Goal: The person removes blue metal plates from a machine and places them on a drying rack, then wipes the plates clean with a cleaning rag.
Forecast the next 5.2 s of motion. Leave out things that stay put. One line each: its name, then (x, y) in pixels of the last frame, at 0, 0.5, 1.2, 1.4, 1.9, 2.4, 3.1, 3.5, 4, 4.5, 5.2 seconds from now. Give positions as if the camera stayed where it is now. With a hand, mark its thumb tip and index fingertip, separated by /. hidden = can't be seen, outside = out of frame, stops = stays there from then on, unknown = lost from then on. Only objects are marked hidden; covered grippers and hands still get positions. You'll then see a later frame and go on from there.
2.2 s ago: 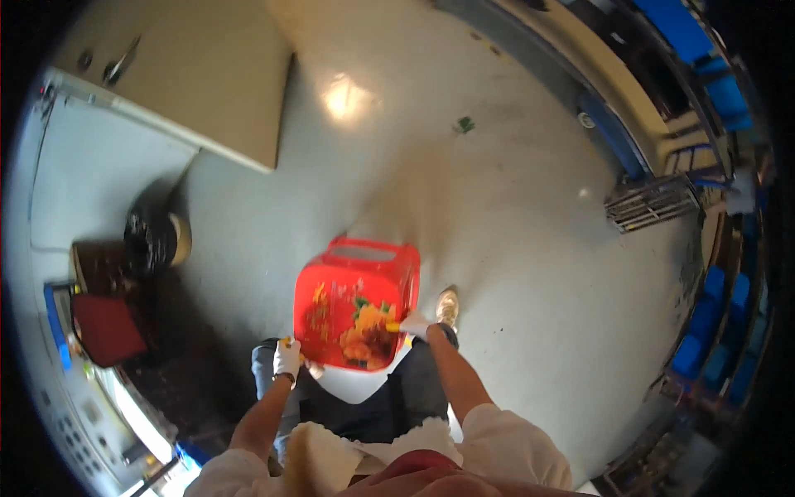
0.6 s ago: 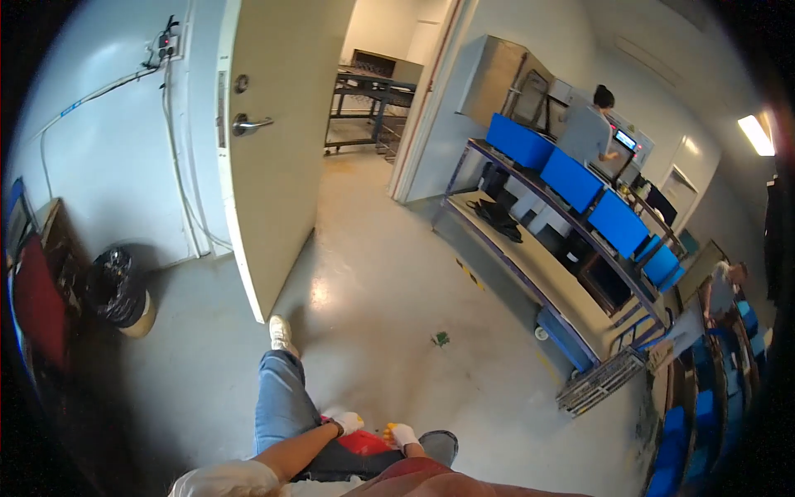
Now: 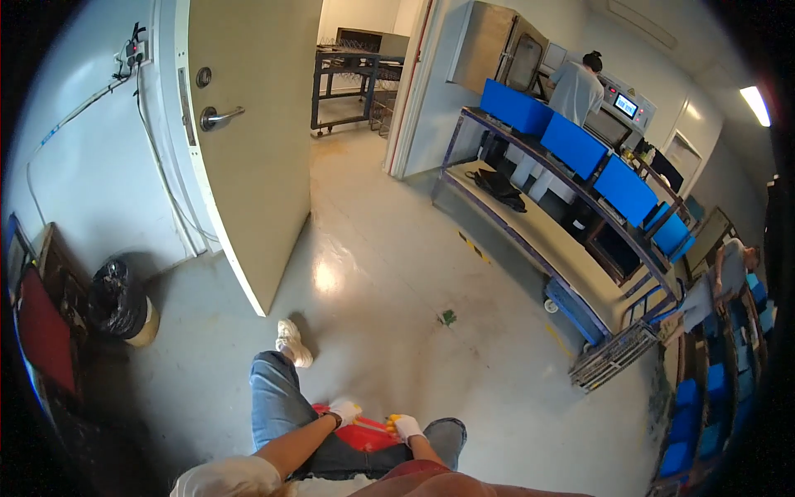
left hand: (356, 414)/(354, 417) (356, 417)/(362, 415) (357, 414)/(362, 417) (357, 415)/(362, 418) (356, 414)/(362, 416) (357, 415)/(361, 414) (358, 417)/(354, 415) (356, 415)/(352, 414) (354, 412)/(358, 409) (341, 405)/(345, 402) (380, 415)/(380, 413)
right hand: (392, 419)/(386, 418) (390, 419)/(386, 417) (391, 418)/(386, 416) (393, 418)/(388, 417) (392, 418)/(387, 417) (390, 418)/(385, 415) (390, 418)/(385, 417) (389, 417)/(384, 415) (391, 418)/(389, 417) (382, 402)/(378, 407) (392, 406)/(390, 412)

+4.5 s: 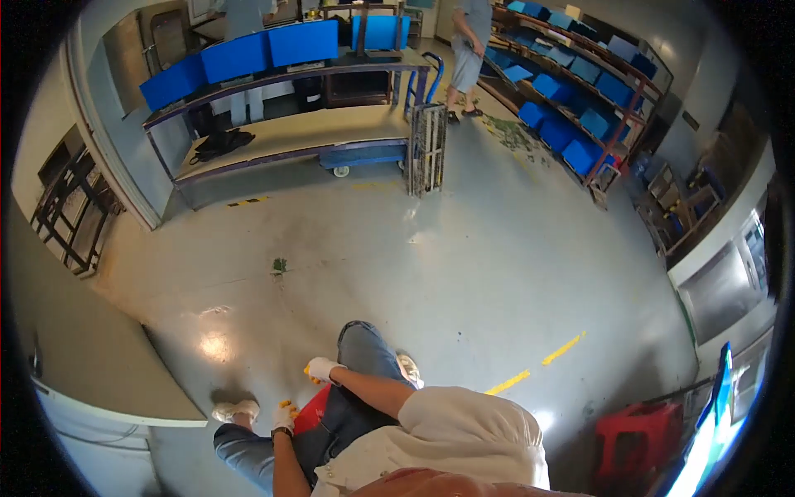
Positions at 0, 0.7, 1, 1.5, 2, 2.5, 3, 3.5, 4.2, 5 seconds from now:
left hand: (289, 406)/(289, 401) (310, 382)/(310, 380) (313, 389)/(314, 386) (311, 382)/(312, 380) (310, 385)/(314, 382) (312, 387)/(315, 394) (309, 391)/(310, 391) (314, 387)/(318, 388) stops
right hand: (301, 372)/(305, 377) (311, 366)/(317, 370) (313, 364)/(313, 369) (318, 363)/(317, 370) (317, 366)/(316, 373) (318, 365)/(313, 373) (313, 367)/(310, 375) (317, 365)/(314, 372) stops

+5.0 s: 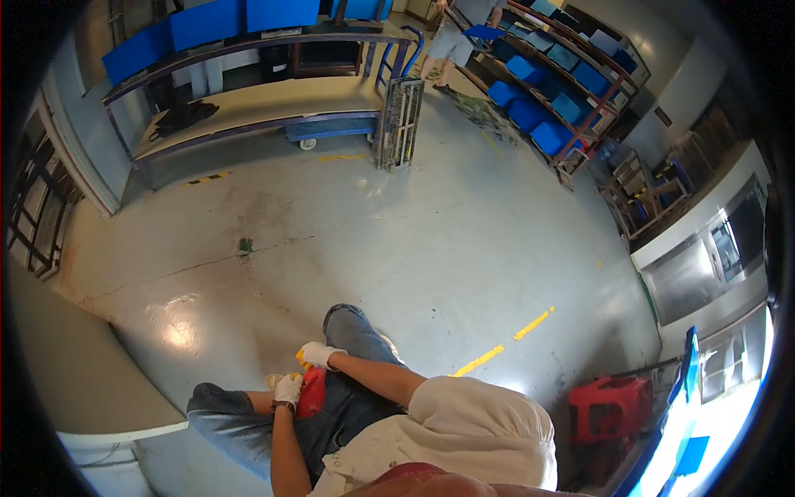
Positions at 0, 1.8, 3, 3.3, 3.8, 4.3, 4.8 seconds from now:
right hand: (298, 350)/(298, 357) (299, 357)/(296, 361) (299, 357)/(295, 362) (315, 325)/(311, 327) (315, 312)/(310, 310) (314, 317)/(308, 315) (316, 331)/(316, 331)

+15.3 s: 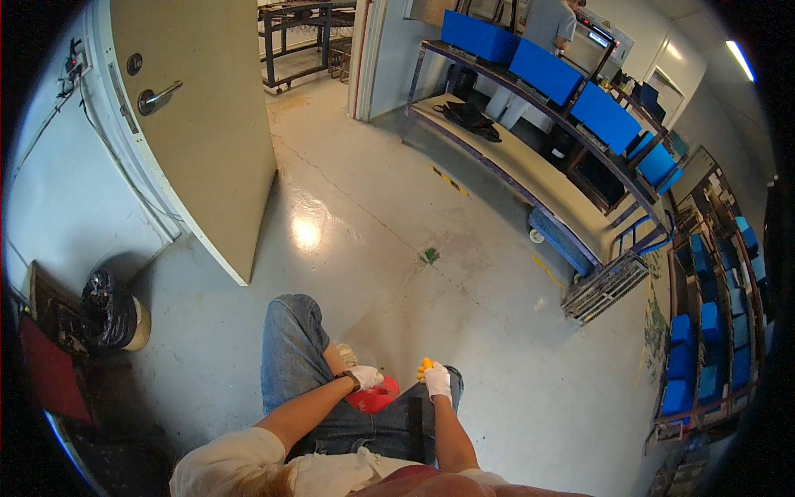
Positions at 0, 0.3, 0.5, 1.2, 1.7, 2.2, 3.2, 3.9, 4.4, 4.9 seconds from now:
left hand: (381, 378)/(373, 381) (381, 379)/(373, 381) (381, 379)/(373, 381) (381, 379)/(374, 381) (380, 374)/(382, 374) (401, 303)/(399, 302) (386, 292)/(385, 289) (383, 293)/(382, 291) unknown

